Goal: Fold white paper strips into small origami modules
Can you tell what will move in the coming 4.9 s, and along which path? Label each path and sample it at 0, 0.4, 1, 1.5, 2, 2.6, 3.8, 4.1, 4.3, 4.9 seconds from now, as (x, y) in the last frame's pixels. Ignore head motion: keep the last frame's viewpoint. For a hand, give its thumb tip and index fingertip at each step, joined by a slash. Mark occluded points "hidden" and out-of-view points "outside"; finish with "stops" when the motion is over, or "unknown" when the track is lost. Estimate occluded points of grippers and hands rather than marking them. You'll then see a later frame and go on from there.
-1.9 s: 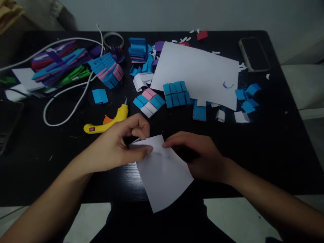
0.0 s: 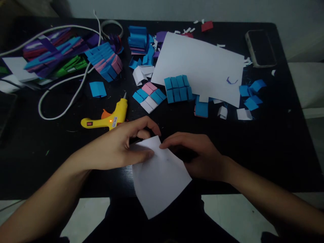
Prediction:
small folded white paper: (158, 175) (153, 180) (153, 184) (158, 183) (161, 175) (155, 177) (163, 165) (169, 161) (173, 159) (175, 154)
left hand: (153, 153)/(160, 138) (157, 157)/(162, 139) (162, 161)/(165, 138) (156, 157)/(163, 136) (152, 155)/(159, 137) (159, 157)/(161, 138) (159, 138)/(159, 136) (157, 136)/(158, 132) (158, 142)/(162, 136) (156, 140)/(163, 138)
right hand: (168, 162)/(161, 150) (168, 163)/(158, 154) (167, 163)/(157, 154) (167, 164)/(159, 154) (168, 165)/(159, 150) (169, 163)/(158, 151) (173, 143)/(168, 129) (179, 131)/(167, 129) (172, 141)/(167, 134) (172, 140)/(169, 135)

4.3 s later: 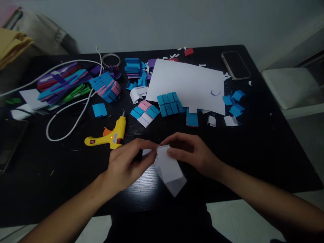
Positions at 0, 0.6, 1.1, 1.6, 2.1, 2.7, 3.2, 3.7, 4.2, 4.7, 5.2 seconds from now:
small folded white paper: (168, 169) (170, 164) (169, 161) (170, 162) (171, 163) (171, 164) (171, 163) (171, 161) (171, 159) stops
left hand: (154, 154)/(157, 148) (153, 153)/(158, 151) (152, 154)/(156, 152) (154, 153)/(159, 148) (154, 151)/(156, 146) (161, 152)/(161, 147) (160, 150)/(161, 148) (158, 148)/(161, 149) (159, 150)/(161, 144) (160, 152)/(161, 141) (160, 152)/(162, 140)
right hand: (165, 153)/(162, 146) (166, 151)/(163, 147) (166, 154)/(163, 145) (166, 153)/(165, 147) (165, 153)/(165, 148) (165, 153)/(165, 149) (166, 153)/(164, 148) (166, 148)/(166, 146) (167, 145)/(167, 143) (164, 150)/(166, 145) (165, 150)/(167, 144)

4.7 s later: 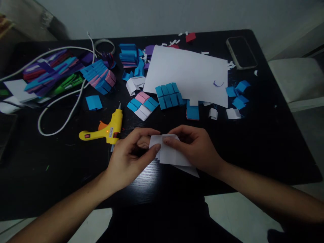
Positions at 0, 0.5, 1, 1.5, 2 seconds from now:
right hand: (162, 144)/(165, 139) (163, 144)/(166, 138) (162, 143)/(164, 140) (163, 142)/(163, 140) (167, 137)/(166, 138)

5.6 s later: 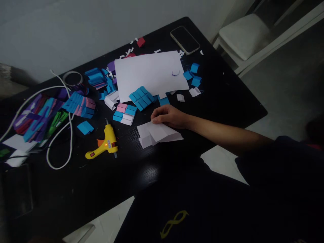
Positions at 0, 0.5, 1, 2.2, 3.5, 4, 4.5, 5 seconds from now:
small folded white paper: (157, 134) (157, 135) (156, 140) (156, 141) (149, 125) (148, 127) (145, 131) (143, 130)
right hand: (152, 123)/(153, 122) (152, 124)/(152, 123) (149, 129)/(151, 128) (150, 132)/(152, 131) (151, 135)/(145, 111) (154, 131)/(147, 113) (152, 137)/(146, 122) (153, 132)/(147, 121)

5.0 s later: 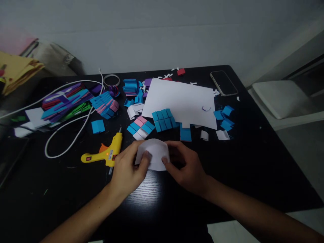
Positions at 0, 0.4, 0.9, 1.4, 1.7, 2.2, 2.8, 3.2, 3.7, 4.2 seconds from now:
small folded white paper: (154, 154) (159, 151) (166, 155) (166, 162) (159, 154) (159, 157) (156, 157) (162, 158) (164, 162) (160, 163)
left hand: (148, 152)/(149, 146) (155, 153)/(153, 147) (157, 160)/(160, 148) (160, 158)/(161, 149) (154, 153)/(155, 144) (154, 161)/(159, 150) (145, 151)/(146, 146) (153, 155)/(153, 148) (157, 160)/(159, 152) (150, 162)/(157, 151)
right hand: (164, 162)/(162, 146) (165, 155)/(163, 141) (164, 157)/(172, 140) (168, 158)/(168, 151) (192, 148)/(165, 146) (168, 157)/(163, 143) (189, 147)/(162, 137) (163, 151)/(163, 149) (170, 162)/(167, 151) (172, 148)/(164, 141)

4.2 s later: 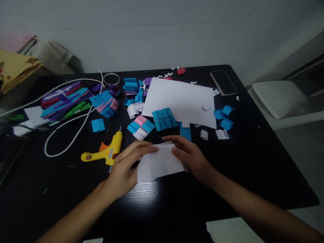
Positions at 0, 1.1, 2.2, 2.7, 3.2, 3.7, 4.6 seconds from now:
left hand: (150, 161)/(157, 150) (152, 153)/(154, 151) (152, 155)/(153, 148) (158, 162)/(155, 145) (159, 162)/(157, 149) (153, 157)/(154, 158) (151, 153)/(141, 144)
right hand: (172, 146)/(164, 140) (165, 153)/(165, 151) (164, 154)/(163, 147) (162, 159)/(161, 147) (163, 157)/(161, 149) (162, 156)/(161, 152) (164, 154)/(166, 149)

